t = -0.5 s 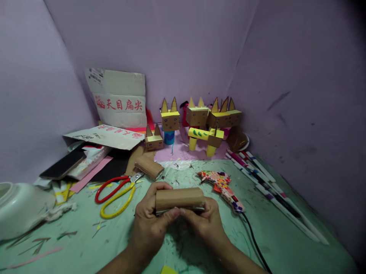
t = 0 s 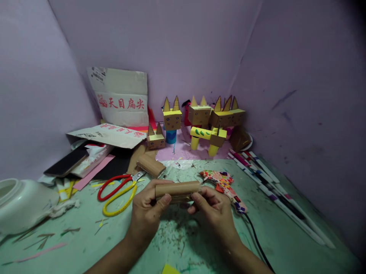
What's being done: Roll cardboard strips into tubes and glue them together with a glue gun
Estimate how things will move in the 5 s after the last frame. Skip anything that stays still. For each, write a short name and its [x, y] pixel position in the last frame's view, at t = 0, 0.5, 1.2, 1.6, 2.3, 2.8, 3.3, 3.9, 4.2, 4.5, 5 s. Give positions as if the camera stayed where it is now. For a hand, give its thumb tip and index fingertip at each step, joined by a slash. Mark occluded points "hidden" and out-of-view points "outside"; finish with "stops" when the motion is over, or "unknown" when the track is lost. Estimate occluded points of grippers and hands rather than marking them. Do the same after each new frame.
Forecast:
rolled brown cardboard tube: [178, 191] [180, 185] [174, 181] [173, 181] stops
colorful patterned glue gun: [224, 185] [224, 185] [224, 185] [222, 181] [200, 193] [198, 200] [203, 197] [210, 192] [214, 190] [215, 188] [218, 188]
left hand: [171, 193]/[175, 190] [168, 193]/[171, 195] [164, 191]/[164, 200] [163, 191]/[168, 190] [157, 192]/[165, 197] stops
right hand: [189, 191]/[189, 198] [196, 185]/[188, 191] [222, 179]/[220, 185] [225, 194]/[225, 193] [208, 211]/[196, 190] [207, 221]/[197, 198] [209, 217]/[201, 198] [213, 208]/[202, 196] [216, 206]/[206, 193] [217, 202]/[208, 189] [218, 200]/[212, 195]

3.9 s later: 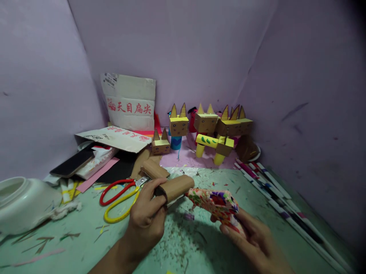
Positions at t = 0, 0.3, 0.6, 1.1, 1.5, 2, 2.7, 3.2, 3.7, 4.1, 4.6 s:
rolled brown cardboard tube: [176, 188] [176, 188] [175, 188] [176, 188] [176, 188] [176, 189] [176, 190] [175, 190] [179, 193] [189, 200] [200, 206]
colorful patterned glue gun: [219, 205] [223, 203] [224, 201] [226, 200] [226, 201] [222, 206] [214, 213] [211, 217] [231, 182] [225, 186] [223, 185]
left hand: [162, 201]/[170, 209] [162, 200]/[170, 207] [161, 201]/[170, 206] [161, 201]/[170, 207] [160, 200]/[169, 208] [161, 201]/[169, 209] [162, 202]/[171, 209] [161, 202]/[172, 207] [166, 202]/[175, 204] [175, 207]/[182, 210] [170, 211]/[183, 214]
right hand: [221, 223]/[208, 208] [224, 220]/[213, 205] [225, 216]/[215, 201] [226, 214]/[219, 208] [224, 217]/[217, 208] [222, 223]/[211, 202] [216, 232]/[209, 212] [213, 239]/[199, 215] [233, 195]/[226, 194] [230, 195]/[232, 189] [209, 211]/[205, 195]

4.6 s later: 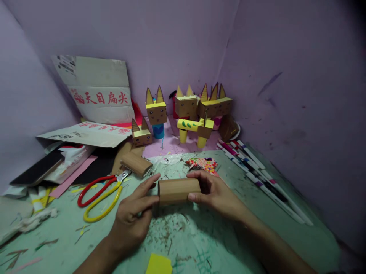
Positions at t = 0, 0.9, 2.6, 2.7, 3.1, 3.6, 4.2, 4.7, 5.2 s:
rolled brown cardboard tube: [179, 191] [180, 195] [163, 201] [165, 200] [174, 196] [184, 195] [163, 184] [162, 178] [164, 185]
yellow paper piece: [159, 265] [159, 265] outside outside [58, 232] stops
left hand: [149, 201]/[161, 202] [168, 200]/[173, 187] [167, 194]/[170, 188] unknown
right hand: [188, 195]/[185, 180] [191, 197]/[183, 187] outside unknown

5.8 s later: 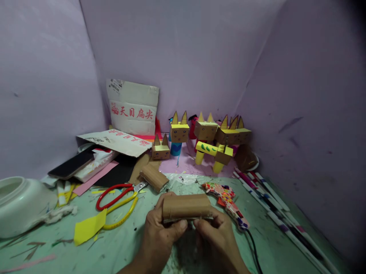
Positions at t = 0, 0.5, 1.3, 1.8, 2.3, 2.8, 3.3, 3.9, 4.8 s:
rolled brown cardboard tube: [186, 208] [181, 204] [185, 207] [192, 209] [195, 207] [193, 206] [193, 203] [188, 208] [182, 208]
left hand: [187, 220]/[179, 198] [185, 215]/[184, 204] [187, 217]/[186, 208] [183, 217]/[186, 214] [186, 217]/[189, 215] [177, 202]/[177, 198] [145, 188]/[143, 183] [190, 218]/[189, 212] [185, 214]/[184, 209]
right hand: [191, 219]/[189, 220] [192, 211]/[192, 218] [187, 217]/[186, 214] [196, 215]/[193, 212] [199, 211]/[197, 213] [197, 212]/[197, 214] [201, 207]/[200, 209] [192, 213]/[189, 212] [190, 214]/[187, 214]

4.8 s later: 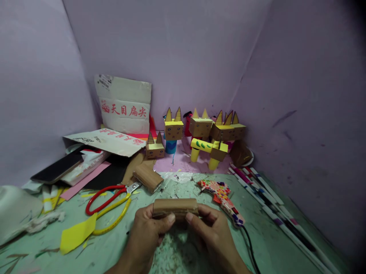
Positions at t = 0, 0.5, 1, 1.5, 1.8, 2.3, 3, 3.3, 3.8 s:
rolled brown cardboard tube: [176, 209] [174, 208] [177, 209] [181, 208] [183, 207] [187, 204] [189, 200] [182, 204] [185, 194]
left hand: [179, 216]/[178, 209] [180, 214]/[178, 209] [179, 213]/[178, 213] [178, 211]/[176, 213] [177, 209]/[175, 219] [152, 196]/[155, 197] [164, 209]/[163, 204] [165, 212]/[165, 219] [149, 206]/[147, 205]
right hand: [184, 215]/[181, 214] [189, 211]/[190, 216] [186, 214]/[186, 218] [189, 208]/[189, 215] [191, 208]/[191, 216] [195, 208]/[195, 214] [195, 208]/[193, 210] [190, 209]/[189, 211] [197, 202]/[197, 202]

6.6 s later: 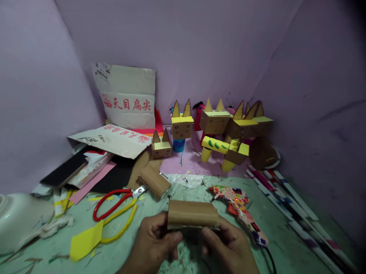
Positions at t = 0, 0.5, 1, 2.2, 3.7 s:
rolled brown cardboard tube: [193, 215] [204, 207] [200, 232] [197, 231] [190, 246]
rolled brown cardboard tube: [154, 182] [156, 184] [156, 195] [175, 225] [169, 236]
left hand: [185, 233]/[188, 225] [147, 202]/[156, 182] [162, 215]/[169, 182] [195, 267]/[187, 236] [159, 251]/[179, 215]
right hand: [203, 226]/[195, 226] [211, 218]/[210, 226] [211, 246]/[213, 252] [190, 257]/[188, 234] [181, 261]/[184, 218]

